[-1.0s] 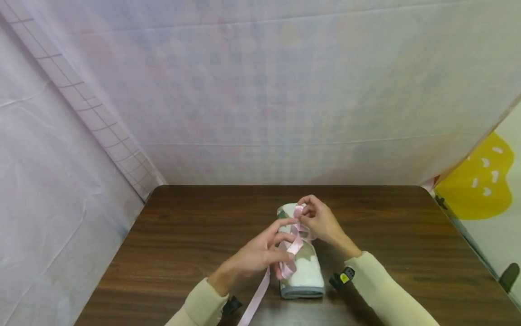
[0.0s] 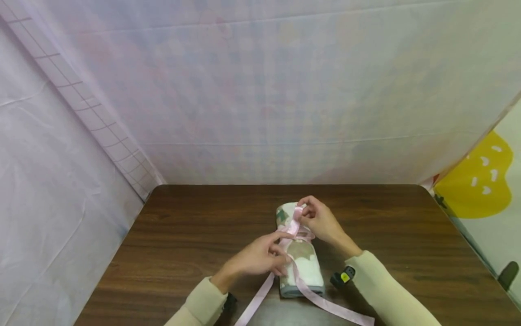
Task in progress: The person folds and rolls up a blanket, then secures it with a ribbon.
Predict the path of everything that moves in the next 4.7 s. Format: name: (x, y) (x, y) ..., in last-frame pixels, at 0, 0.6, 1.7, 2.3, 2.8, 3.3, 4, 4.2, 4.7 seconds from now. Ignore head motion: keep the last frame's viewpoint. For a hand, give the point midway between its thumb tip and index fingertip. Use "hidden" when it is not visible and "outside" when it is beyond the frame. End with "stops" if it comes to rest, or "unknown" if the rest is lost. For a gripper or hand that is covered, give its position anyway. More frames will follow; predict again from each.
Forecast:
left hand: (299, 246) (293, 217) (294, 210) (289, 212) (289, 215) (287, 215) (297, 222) (300, 226) (306, 231)
right hand: (303, 212) (299, 213) (298, 227) (302, 252) (324, 233) (337, 230) (318, 234) (311, 239) (313, 237)

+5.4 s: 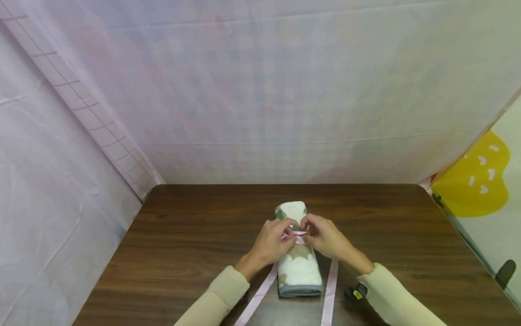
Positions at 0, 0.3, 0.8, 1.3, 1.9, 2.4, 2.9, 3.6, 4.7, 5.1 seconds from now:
left hand: (303, 231) (303, 229) (302, 227) (301, 228) (301, 228) (294, 226) (287, 222) (281, 216) (273, 219) (269, 220)
right hand: (311, 231) (309, 229) (306, 229) (308, 231) (308, 230) (308, 227) (312, 223) (316, 219) (335, 216) (341, 218)

